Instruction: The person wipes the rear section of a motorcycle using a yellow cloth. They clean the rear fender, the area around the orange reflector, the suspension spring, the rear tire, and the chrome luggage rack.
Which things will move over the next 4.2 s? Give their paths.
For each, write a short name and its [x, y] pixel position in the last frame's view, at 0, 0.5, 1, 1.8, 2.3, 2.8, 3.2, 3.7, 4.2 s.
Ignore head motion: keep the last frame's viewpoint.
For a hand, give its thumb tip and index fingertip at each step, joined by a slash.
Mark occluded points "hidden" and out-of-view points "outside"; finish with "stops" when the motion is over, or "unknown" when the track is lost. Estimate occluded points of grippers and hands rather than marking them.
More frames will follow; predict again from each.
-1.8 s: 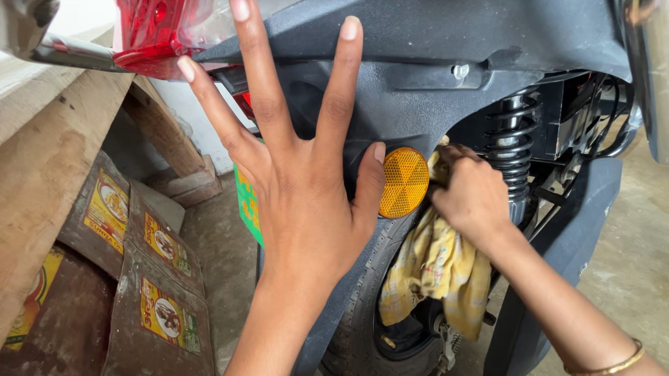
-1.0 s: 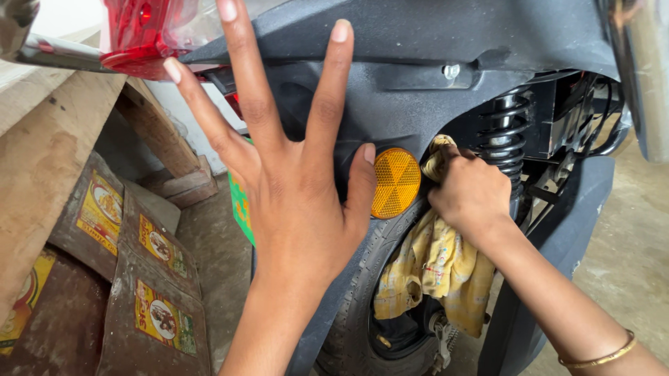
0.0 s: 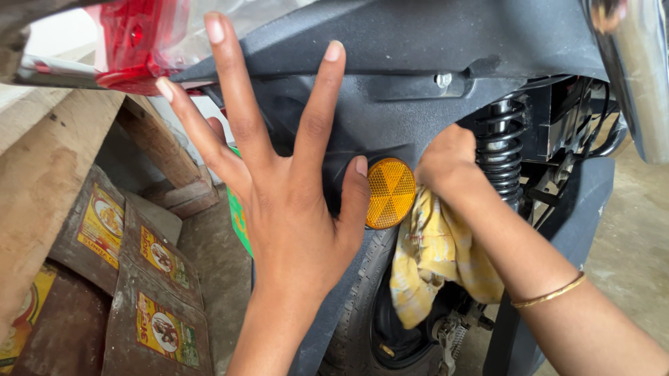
yellow patterned cloth: [437, 251] [419, 251] [434, 230] [419, 255] [425, 251] [424, 254] [421, 275] [416, 281] [433, 263]
left hand: [352, 159]/[341, 60] [352, 158]/[343, 63] [349, 158]/[346, 67] [352, 168]/[343, 71] [353, 156]/[343, 74] [400, 200]/[405, 147] [399, 197]/[403, 155] stops
right hand: [424, 168]/[434, 164] [352, 161]/[345, 129] [416, 130]/[415, 121] [338, 170]/[334, 145] [384, 134]/[391, 123] [414, 151]/[430, 148] [405, 168]/[415, 163] [393, 175]/[405, 167] [423, 162]/[437, 163]

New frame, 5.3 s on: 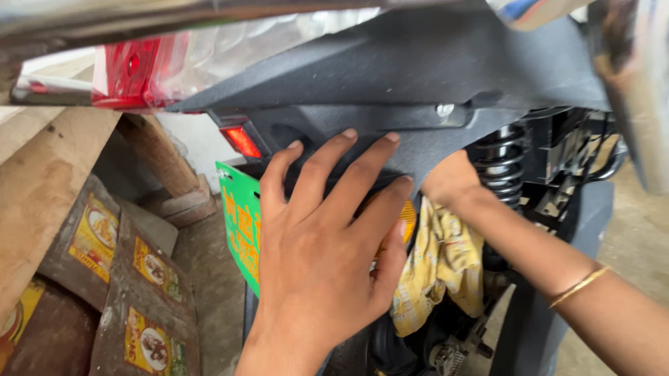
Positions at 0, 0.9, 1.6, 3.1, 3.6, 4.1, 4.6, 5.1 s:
yellow patterned cloth: [439, 261] [521, 287] [512, 292] [530, 251] [538, 243] [540, 239] [537, 234] [535, 244]
left hand: [393, 227]/[403, 188] [394, 221]/[403, 177] [402, 215]/[412, 175] [403, 211]/[410, 173] [403, 209]/[410, 169] [400, 212]/[407, 173] [399, 210]/[406, 171] [392, 215]/[401, 174]
right hand: [400, 151]/[402, 143] [531, 223]/[539, 186] [486, 216]/[474, 197] [532, 164]/[519, 154] [551, 135]/[558, 121] [542, 150]/[518, 133] [542, 135]/[531, 129] [543, 139]/[542, 126]

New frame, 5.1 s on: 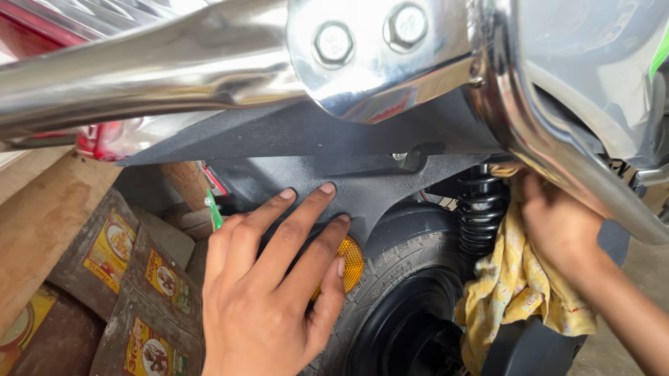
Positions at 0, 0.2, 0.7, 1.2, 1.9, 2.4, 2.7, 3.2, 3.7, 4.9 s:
yellow patterned cloth: [512, 282] [507, 293] [514, 279] [487, 287] [522, 278] [514, 286] [489, 300] [490, 308] [511, 290] [507, 277]
left hand: [333, 260]/[342, 223] [330, 265]/[338, 226] [330, 261]/[338, 223] [326, 262]/[332, 223] [326, 260]/[328, 223] [335, 274]/[338, 223] [434, 304]/[428, 257] [482, 285]/[513, 242] [487, 233]/[483, 214] [467, 211]/[470, 209]
right hand: [522, 176]/[523, 162] [500, 199]/[497, 181] [519, 175]/[520, 157] [494, 264]/[509, 206] [519, 199]/[509, 183] [520, 210]/[523, 197] [475, 251]/[502, 237] [485, 261]/[483, 226] [526, 236]/[520, 218] [517, 217]/[508, 207]

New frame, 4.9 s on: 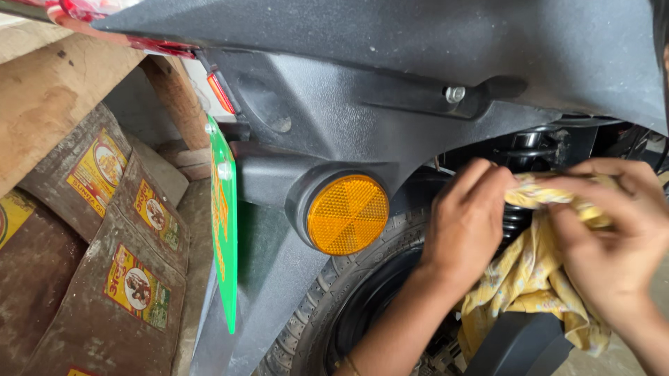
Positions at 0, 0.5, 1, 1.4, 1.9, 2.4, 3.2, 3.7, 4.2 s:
yellow patterned cloth: [533, 266] [518, 278] [567, 270] [572, 268] [534, 291] [560, 266] [555, 274] [506, 305] [493, 283]
left hand: [502, 187]/[507, 185] [480, 192]/[491, 179] [535, 212]/[519, 185] [534, 237]/[533, 190] [505, 219]/[495, 187] [522, 238]/[489, 172] [511, 225]/[502, 184] [475, 224]/[482, 195] [475, 205]/[480, 187]
right hand: [558, 203]/[552, 189] [518, 209]/[521, 206] [554, 195]/[553, 188] [566, 199]/[567, 188] [533, 206]/[521, 191] [552, 182]/[558, 183] [585, 200]/[602, 193] [493, 210]/[498, 191] [502, 240]/[514, 184]

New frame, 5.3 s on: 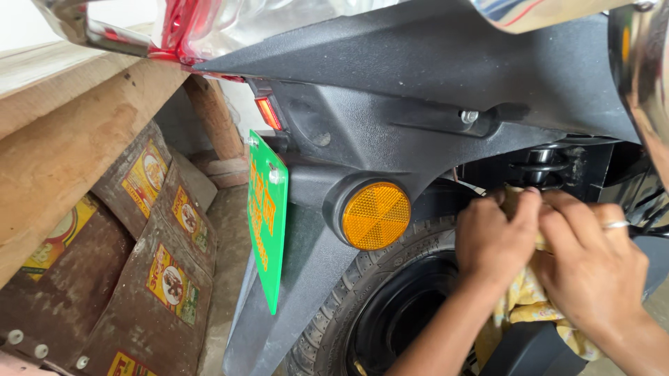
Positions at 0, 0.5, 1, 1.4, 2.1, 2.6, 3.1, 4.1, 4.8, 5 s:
yellow patterned cloth: [523, 292] [566, 260] [542, 282] [533, 289] [529, 286] [549, 280] [556, 277] [577, 238] [539, 276] [525, 284]
left hand: [531, 190]/[522, 212] [655, 307]/[630, 295] [526, 228]/[523, 227] [517, 218]/[528, 218] [512, 217]/[510, 203] [518, 222]/[522, 203] [517, 244]/[514, 199] [509, 252]/[499, 227] [526, 236]/[519, 247] [511, 226]/[504, 245]
right hand: [548, 243]/[540, 213] [610, 249]/[631, 225] [577, 279]/[584, 247] [553, 241]/[558, 230] [538, 232]/[524, 204] [576, 212]/[568, 204] [569, 206]/[569, 206] [497, 223]/[490, 207] [522, 266]/[550, 240] [512, 274]/[535, 255]

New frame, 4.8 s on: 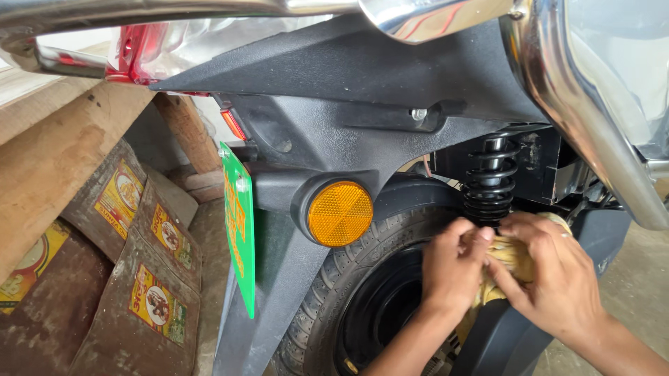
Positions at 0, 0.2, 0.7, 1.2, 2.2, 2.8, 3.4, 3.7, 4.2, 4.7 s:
yellow patterned cloth: [504, 266] [492, 275] [522, 271] [507, 261] [528, 245] [530, 245] [509, 271] [506, 267] [510, 264] [481, 253]
left hand: [490, 228]/[485, 239] [475, 220]/[471, 239] [472, 194]/[460, 199] [479, 243]/[471, 181] [484, 247]/[465, 182] [487, 246]/[468, 184] [482, 241]/[472, 182] [484, 217]/[476, 189] [496, 205]/[484, 174] [466, 202]/[494, 181]
right hand: [487, 258]/[509, 231] [481, 266]/[499, 247] [546, 214]/[552, 200] [531, 186]/[533, 185] [516, 181]/[535, 170] [520, 176]/[513, 161] [500, 197]/[520, 182] [501, 188]/[519, 185] [526, 198]/[519, 185] [511, 186]/[513, 176]

